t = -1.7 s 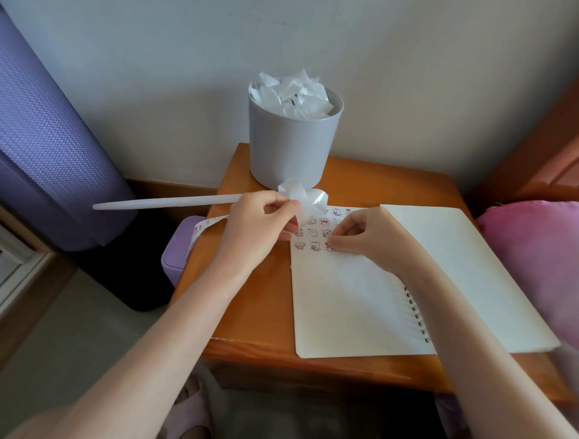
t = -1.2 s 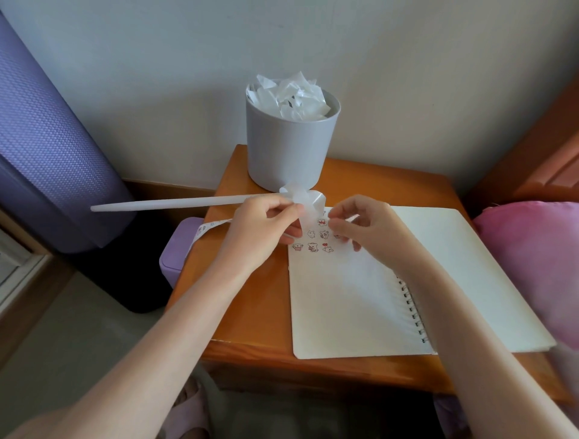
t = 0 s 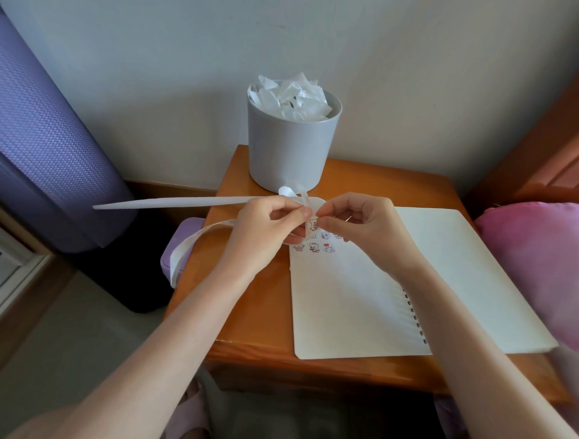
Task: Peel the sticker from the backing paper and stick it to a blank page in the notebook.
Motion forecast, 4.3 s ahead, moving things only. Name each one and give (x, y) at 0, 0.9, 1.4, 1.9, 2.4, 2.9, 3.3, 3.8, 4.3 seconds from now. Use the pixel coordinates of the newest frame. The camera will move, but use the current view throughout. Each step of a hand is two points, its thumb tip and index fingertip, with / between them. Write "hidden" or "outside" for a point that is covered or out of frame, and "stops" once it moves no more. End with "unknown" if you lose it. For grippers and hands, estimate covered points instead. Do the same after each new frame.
small cartoon sticker: (314, 224) (314, 225) (314, 225) (313, 224) (315, 221) (314, 222) (312, 224) (332, 226) (343, 246)
left hand: (308, 207)/(314, 209) (310, 208)/(315, 209) (309, 208)/(315, 209) (307, 207)/(311, 210) (307, 204)/(315, 208) (308, 207)/(315, 211) (304, 207)/(312, 216) (303, 212)/(311, 219) (301, 215)/(310, 223)
right hand: (318, 219)/(317, 216) (317, 221)/(319, 218) (316, 222)/(317, 217) (317, 222)/(315, 217) (318, 219)/(318, 214) (319, 220)/(319, 216) (315, 221)/(316, 219) (334, 225)/(338, 226) (344, 245)/(346, 246)

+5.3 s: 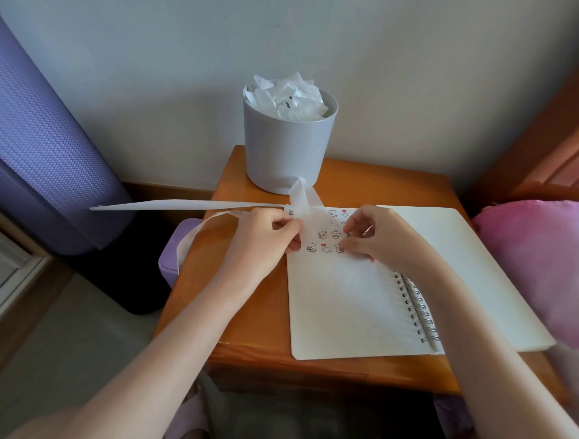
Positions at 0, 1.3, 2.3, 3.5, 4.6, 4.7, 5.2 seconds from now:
small cartoon sticker: hidden (313, 222) (320, 220) (353, 248) stops
left hand: (298, 216)/(307, 228) (295, 188)/(302, 201) (305, 205)/(310, 210) (307, 217)/(312, 224) (308, 215)/(315, 219) (308, 208)/(314, 209) (304, 198)/(313, 210)
right hand: (341, 241)/(346, 233) (315, 219)/(318, 214) (323, 213)/(326, 214) (352, 243)/(354, 245) (348, 227)/(352, 228) (336, 219)/(339, 218) (322, 224)/(323, 217)

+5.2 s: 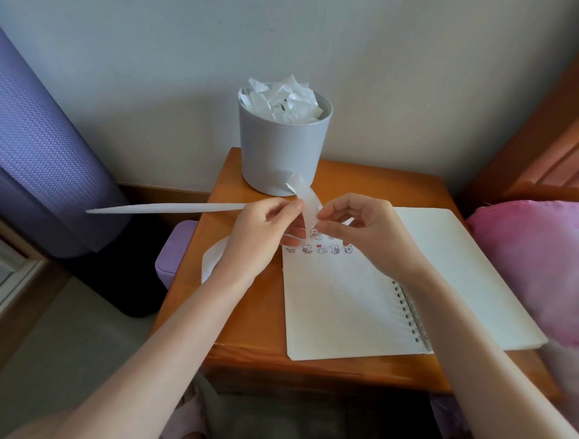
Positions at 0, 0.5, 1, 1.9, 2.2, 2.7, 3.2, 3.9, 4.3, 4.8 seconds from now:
small round cartoon sticker: (314, 233) (317, 227) (316, 227) (315, 230) (324, 222) (361, 242) (361, 248) (360, 249) (361, 249) hidden
left hand: (299, 200)/(308, 211) (311, 214)/(315, 215) (313, 213)/(318, 214) (311, 213)/(315, 216) (309, 213)/(313, 219) (305, 221)/(310, 225) (304, 221)/(308, 224) (306, 222)/(311, 230) (306, 222)/(310, 229) (296, 201)/(303, 207)
right hand: (317, 225)/(318, 218) (319, 221)/(318, 217) (319, 223)/(320, 218) (317, 226)/(319, 226) (322, 220)/(326, 221) (359, 240)/(362, 239) (356, 242)/(362, 244) (356, 245)/(363, 241) (361, 235)/(368, 231) (312, 229)/(318, 217)

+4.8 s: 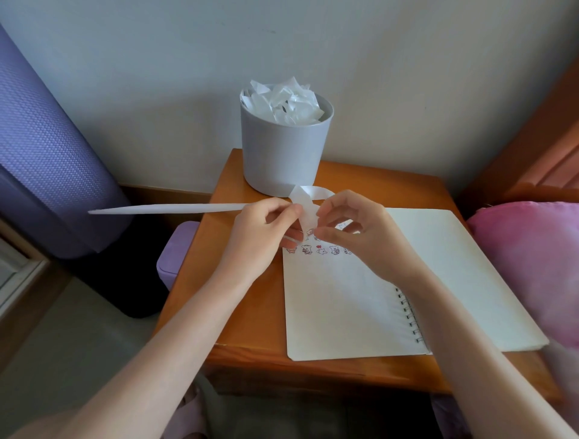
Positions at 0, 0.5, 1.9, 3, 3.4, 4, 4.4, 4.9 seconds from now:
small red cartoon sticker: (311, 235) (313, 224) (298, 253) (292, 263) stops
left hand: (297, 202)/(304, 209) (305, 211)/(311, 214) (291, 205)/(297, 207) (287, 204)/(291, 204) (289, 205)/(293, 205) (290, 200)/(293, 201) (291, 198)/(294, 200) (299, 207)/(302, 209)
right hand: (314, 230)/(319, 218) (316, 223)/(315, 217) (299, 248)/(299, 249) (292, 255)/(292, 255) (292, 258)/(294, 256) (316, 221)/(318, 219) (300, 225)/(309, 215) (306, 223)/(305, 216)

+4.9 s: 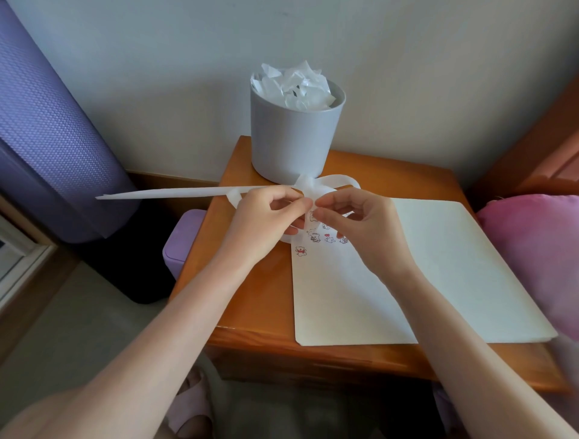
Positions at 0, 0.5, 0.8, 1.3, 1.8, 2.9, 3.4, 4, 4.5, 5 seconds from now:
small outlined cartoon sticker: (312, 217) (313, 217) (314, 216) (315, 217) (316, 217) (319, 248) (316, 251) stops
left hand: (309, 195)/(311, 197) (309, 195)/(311, 196) (308, 195)/(311, 200) (309, 195)/(314, 200) (309, 196)/(314, 201) (301, 193)/(306, 198) stops
right hand: (315, 211)/(315, 204) (315, 212)/(316, 208) (316, 211)/(317, 206) (317, 210)/(316, 208) (318, 214)/(319, 210) (316, 239)/(318, 242) (313, 243)/(314, 245) (313, 244)/(316, 246) (314, 244)/(316, 248) (317, 244)/(325, 235)

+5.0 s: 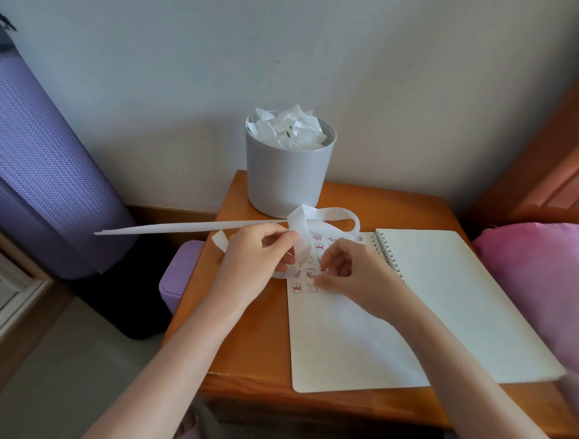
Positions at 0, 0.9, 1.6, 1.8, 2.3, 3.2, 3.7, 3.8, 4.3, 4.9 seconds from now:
long white sticker backing strip: (301, 237) (313, 241) (314, 243) (315, 242) (316, 242) (301, 243) (302, 244) (302, 244) (305, 245) (313, 245)
small outlined cartoon sticker: hidden (319, 266) (321, 266) (321, 267) (318, 265) (328, 284) stops
left hand: (293, 227)/(297, 231) (308, 231)/(318, 243) (321, 255)/(326, 253) (320, 251)/(325, 251) (315, 250)/(322, 253) (294, 242)/(297, 243) (296, 242)/(299, 243) (296, 241)/(299, 242) (301, 243)/(305, 244) (309, 235)/(318, 238)
right hand: (313, 279)/(321, 270) (319, 262)/(323, 254) (322, 262)/(322, 258) (319, 264)/(322, 259) (317, 261)/(320, 260) (327, 277)/(329, 281) (326, 279)/(329, 283) (326, 279)/(329, 283) (328, 278)/(337, 270) (320, 259)/(322, 250)

